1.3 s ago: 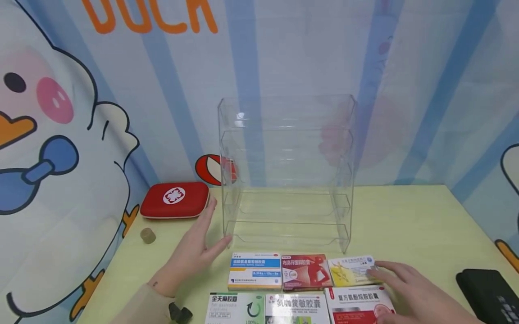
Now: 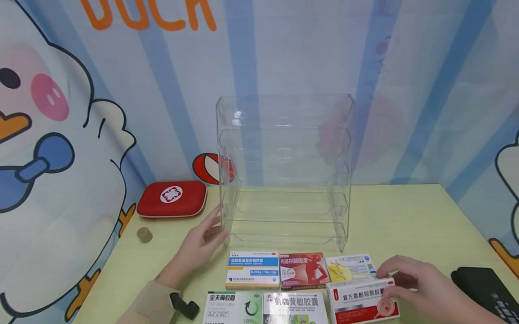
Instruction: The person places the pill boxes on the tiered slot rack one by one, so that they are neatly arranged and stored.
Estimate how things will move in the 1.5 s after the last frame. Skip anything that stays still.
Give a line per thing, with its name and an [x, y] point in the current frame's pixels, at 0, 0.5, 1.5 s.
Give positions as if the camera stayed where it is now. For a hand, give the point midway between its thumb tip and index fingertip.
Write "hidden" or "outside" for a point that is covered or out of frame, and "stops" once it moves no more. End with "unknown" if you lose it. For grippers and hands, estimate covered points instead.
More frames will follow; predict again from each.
white and red pill box: [363, 302] [335, 229] [283, 115]
right hand: [369, 275] [351, 218] [301, 120]

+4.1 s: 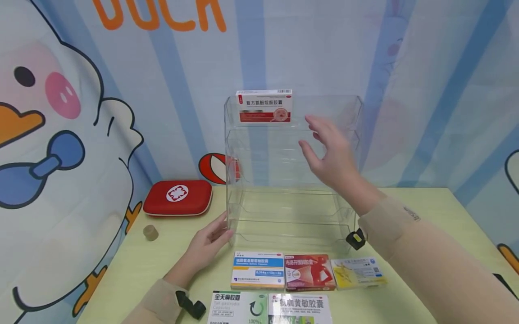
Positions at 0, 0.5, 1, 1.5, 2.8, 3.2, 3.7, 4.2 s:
white pill box with green leafy picture: [300, 310] [300, 310] [300, 310] [300, 310] [303, 313] [306, 310] [309, 290] [320, 210]
right hand: [299, 133] [295, 179] [301, 227] [303, 271] [312, 302] [314, 294] [319, 271] [334, 203]

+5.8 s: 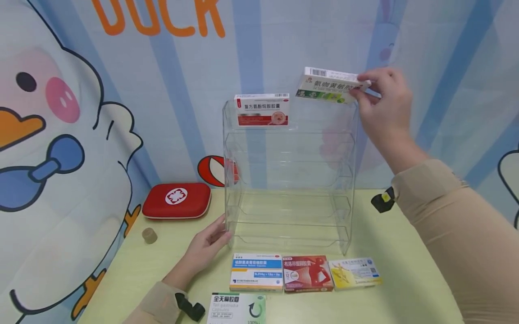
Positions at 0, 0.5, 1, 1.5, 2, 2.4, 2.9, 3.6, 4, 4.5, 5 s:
white pill box with green leafy picture: [332, 86] [328, 97] [326, 103] [323, 103] [322, 110] stops
right hand: [348, 91] [345, 100] [343, 104] [339, 102] [337, 107] [337, 107] [342, 112] [302, 165] [275, 220] [255, 265] [249, 282]

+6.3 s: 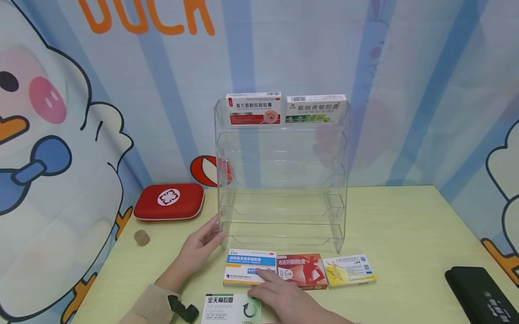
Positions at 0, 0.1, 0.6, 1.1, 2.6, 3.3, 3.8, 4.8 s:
white and green pill box with circular arrow: [232, 310] [232, 310] [233, 307] [239, 293] [265, 135] [253, 140] stops
right hand: [248, 300] [248, 302] [246, 293] [255, 278] [280, 139] [270, 141] [268, 144] [281, 161]

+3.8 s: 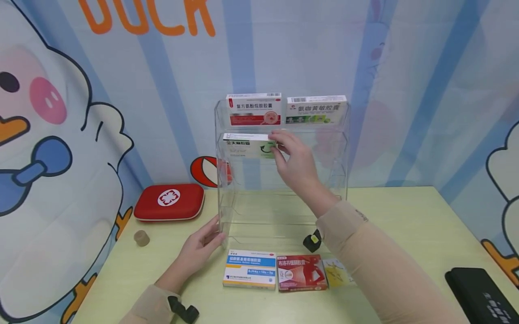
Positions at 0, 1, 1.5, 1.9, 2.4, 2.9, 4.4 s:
yellow and white pill box: [338, 274] [338, 274] [338, 274] [338, 274] [338, 274] [338, 274] [354, 274]
right hand: [268, 144] [282, 162] [291, 191] [305, 220] [333, 256] [345, 258] [354, 254]

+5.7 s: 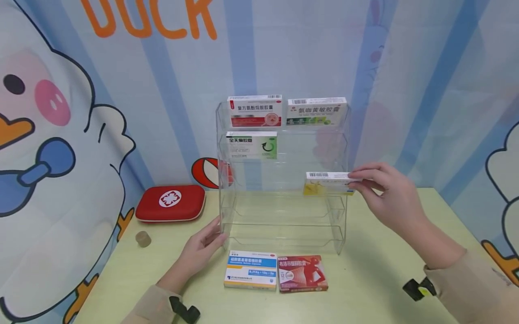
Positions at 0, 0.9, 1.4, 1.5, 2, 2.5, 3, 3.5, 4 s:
yellow and white pill box: [330, 184] [316, 133] [313, 139] [312, 140] [312, 147] stops
right hand: [343, 182] [329, 134] [324, 136] [323, 139] [321, 146] [321, 148] [316, 167] [307, 205] [303, 243]

